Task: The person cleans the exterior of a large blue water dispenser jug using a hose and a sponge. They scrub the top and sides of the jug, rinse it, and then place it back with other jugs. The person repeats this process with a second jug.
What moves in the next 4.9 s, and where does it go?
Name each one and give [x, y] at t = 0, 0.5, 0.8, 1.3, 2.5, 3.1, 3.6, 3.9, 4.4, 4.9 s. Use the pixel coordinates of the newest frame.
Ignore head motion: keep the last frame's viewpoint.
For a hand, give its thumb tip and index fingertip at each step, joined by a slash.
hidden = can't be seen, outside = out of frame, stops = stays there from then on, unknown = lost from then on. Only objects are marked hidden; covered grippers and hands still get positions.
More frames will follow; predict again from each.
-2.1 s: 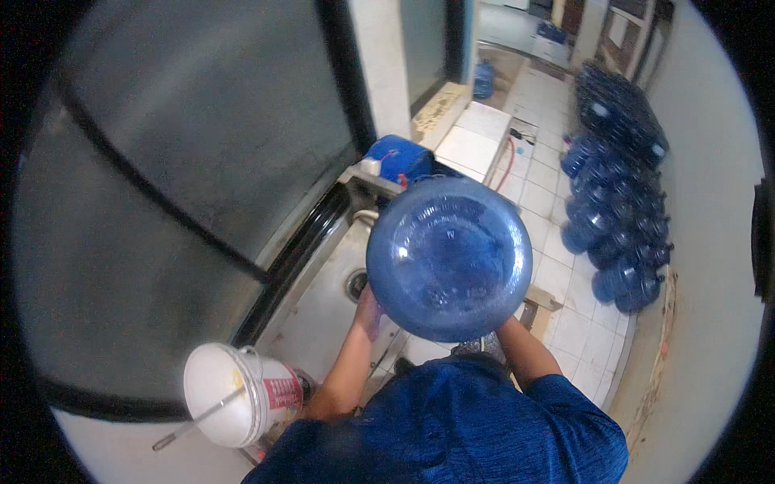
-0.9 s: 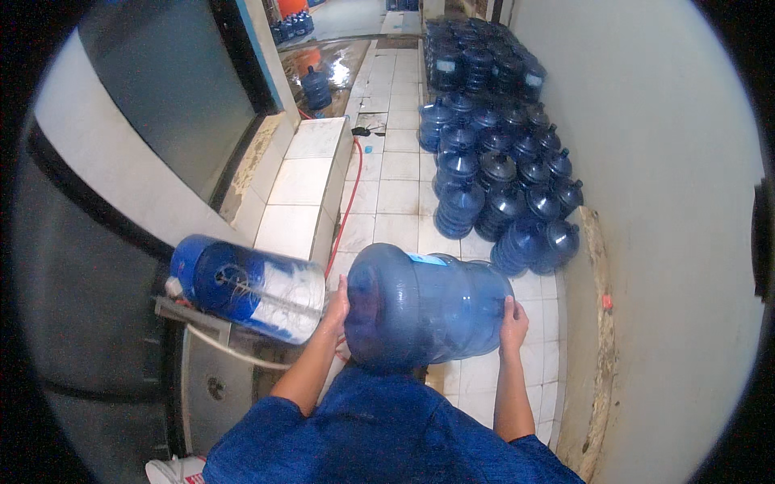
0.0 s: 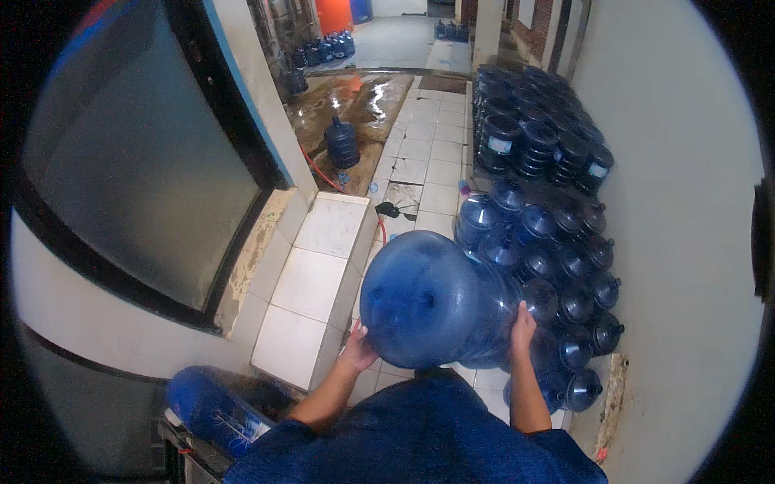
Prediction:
large blue water jug: [438, 302] [410, 188] [429, 145] [448, 107] [447, 45] [461, 38] [489, 46] [501, 57] [512, 71] [513, 72]
left hand: [362, 324]/[380, 312] [355, 212]/[375, 211] [386, 149]/[400, 157] [419, 100]/[426, 108] [437, 46]/[433, 52] [450, 37]/[448, 41] [480, 45]/[484, 45] [494, 55]/[495, 61] [501, 71]/[507, 72] [471, 72]/[471, 75]
right hand: [521, 304]/[514, 307] [472, 177]/[471, 185] [488, 152]/[488, 159] [494, 122]/[490, 129] [458, 49]/[463, 52] [469, 43]/[476, 46] [489, 49]/[498, 56] [500, 59]/[508, 65] [502, 75]/[511, 77] [473, 77]/[474, 83]

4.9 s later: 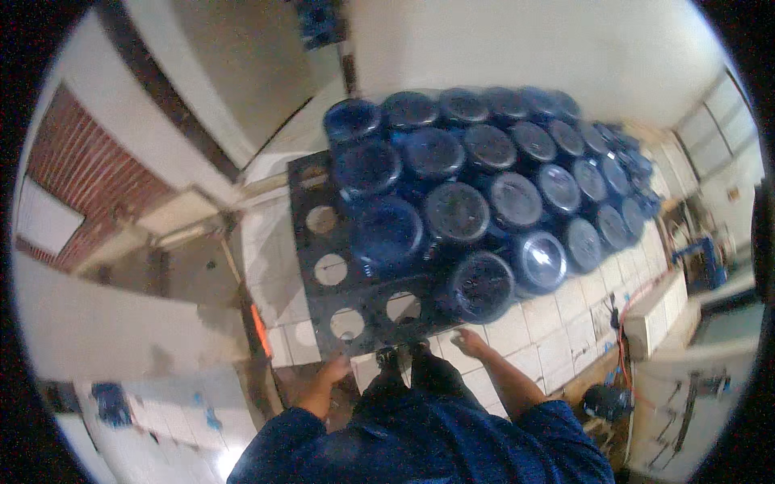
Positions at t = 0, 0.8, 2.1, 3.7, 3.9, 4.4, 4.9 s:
left hand: [356, 362]/[354, 360] [462, 334]/[456, 323] [640, 283]/[635, 277] [656, 219]/[651, 220] [654, 222]/[648, 224] [674, 181]/[670, 180] [671, 184]/[667, 184]
right hand: [451, 339]/[454, 331] [546, 430]/[539, 426] [582, 394]/[577, 397] [688, 248]/[687, 249] [691, 224]/[690, 224] [675, 196]/[674, 197] [648, 169]/[643, 160]

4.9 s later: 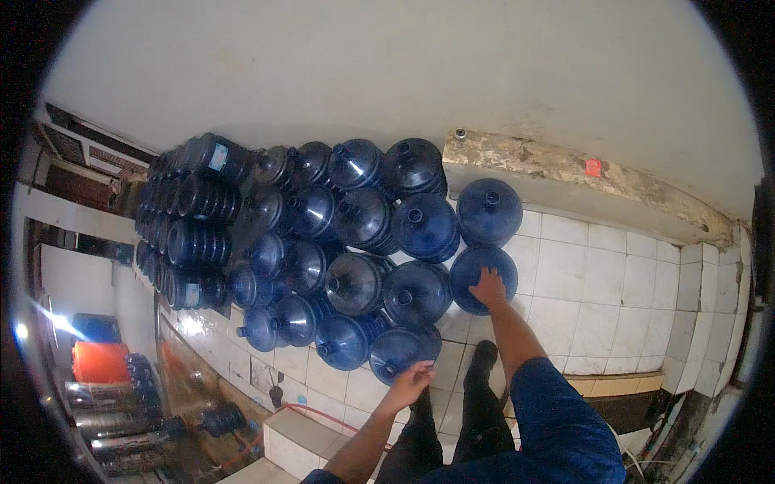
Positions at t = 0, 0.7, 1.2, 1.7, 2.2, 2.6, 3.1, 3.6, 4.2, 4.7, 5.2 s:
large blue water jug: [483, 278] [556, 367] [603, 471] outside hidden hidden hidden hidden hidden hidden hidden
left hand: [431, 374]/[431, 363] [461, 363]/[462, 354] [535, 415]/[530, 409] [612, 481]/[601, 473] unknown
right hand: [472, 290]/[484, 264] [566, 372]/[590, 357] outside unknown

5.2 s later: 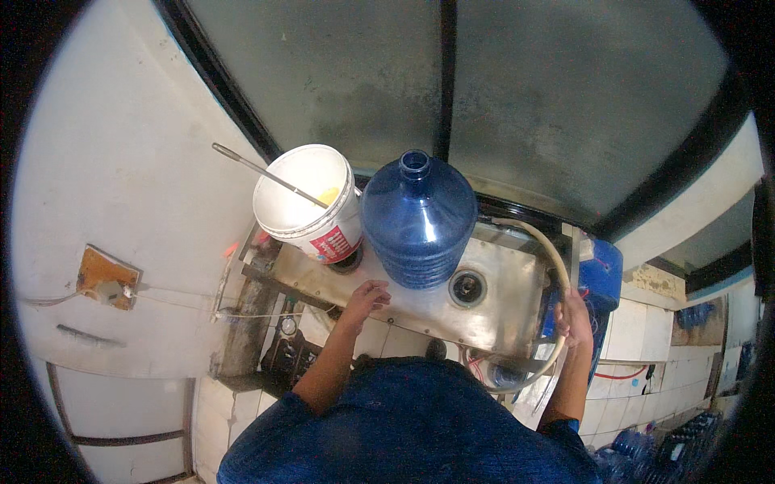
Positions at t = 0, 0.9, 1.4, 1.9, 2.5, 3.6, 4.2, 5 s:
beige rubber hose: [566, 290] [481, 327] [493, 312] [534, 301] [464, 293] [437, 275] [481, 247] [492, 249]
left hand: [379, 287]/[387, 287] [371, 207]/[377, 191] [434, 185]/[434, 211] [463, 220]/[474, 201] [477, 234]/[480, 214] [479, 230]/[485, 211] [476, 210]/[468, 191] [445, 226]/[447, 197]
right hand: [572, 292]/[562, 289] [489, 355]/[491, 343] [509, 355]/[511, 335] [544, 344]/[542, 326] [473, 237]/[473, 210] [461, 172]/[462, 161] [486, 253]/[490, 235] [492, 245]/[490, 224]

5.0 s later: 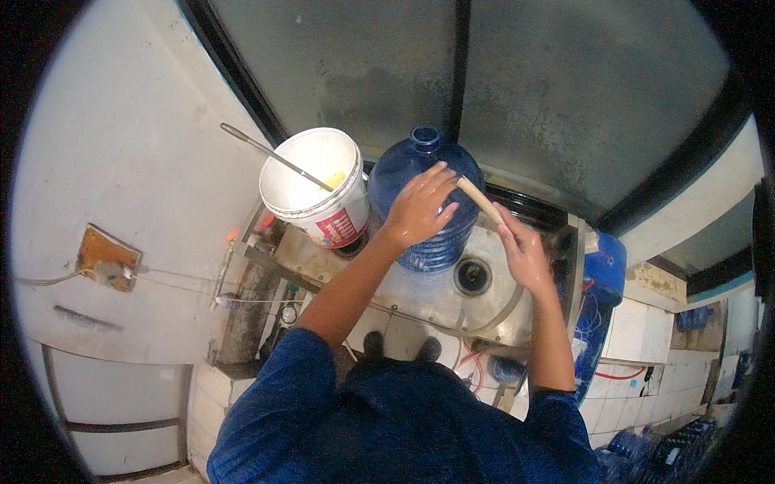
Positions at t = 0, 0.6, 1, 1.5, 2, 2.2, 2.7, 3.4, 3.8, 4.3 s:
large blue water jug: [426, 202] [421, 199] [415, 195] [408, 190] [414, 198] [422, 201] [424, 202] [418, 198] stops
beige rubber hose: [503, 226] [496, 217] [465, 185] [452, 187] [452, 206] [467, 236] [491, 219] [455, 192] [499, 242] [472, 198]
left hand: [453, 209]/[456, 179] [415, 177]/[392, 148] [443, 140]/[429, 118] [443, 141]/[432, 125] [446, 155]/[430, 118] [409, 191]/[397, 150] [414, 176]/[400, 140] [436, 161]/[424, 126] [391, 210]/[371, 178] [454, 143]/[436, 126]
right hand: [501, 227]/[498, 207] [494, 221]/[491, 203] [466, 193]/[468, 172] [452, 197]/[457, 179] [456, 217]/[455, 197] [469, 243]/[468, 224] [495, 229]/[495, 208] [460, 201]/[460, 180] [496, 247]/[497, 233] [474, 205]/[474, 188]

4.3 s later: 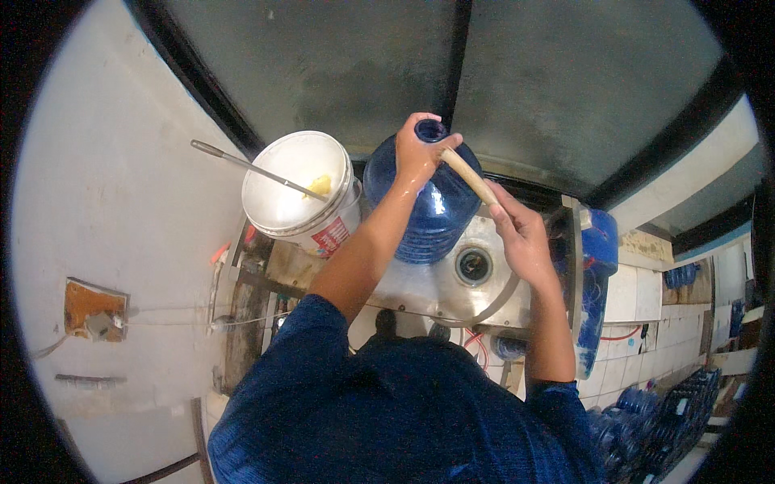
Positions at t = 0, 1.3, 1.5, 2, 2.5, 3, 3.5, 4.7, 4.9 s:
large blue water jug: [423, 195] [447, 236] [447, 230] [449, 227] [453, 224] [463, 227] stops
beige rubber hose: [489, 200] [510, 250] [468, 250] [475, 237] [543, 246] [480, 240] [515, 238] [480, 231] [437, 236]
left hand: [458, 140]/[437, 122] [377, 254]/[369, 223] [393, 211]/[383, 194] [387, 239]/[378, 207] [374, 247]/[374, 228] [427, 195]/[411, 177] [400, 236]/[392, 206] [424, 202]/[406, 185] [421, 207]/[412, 185]
right hand: [493, 207]/[488, 188] [511, 253]/[511, 240] [469, 257]/[468, 242] [477, 243]/[476, 231] [543, 249]/[543, 239] [485, 245]/[481, 232] [517, 245]/[517, 235] [482, 235]/[480, 222] [443, 241]/[438, 228]

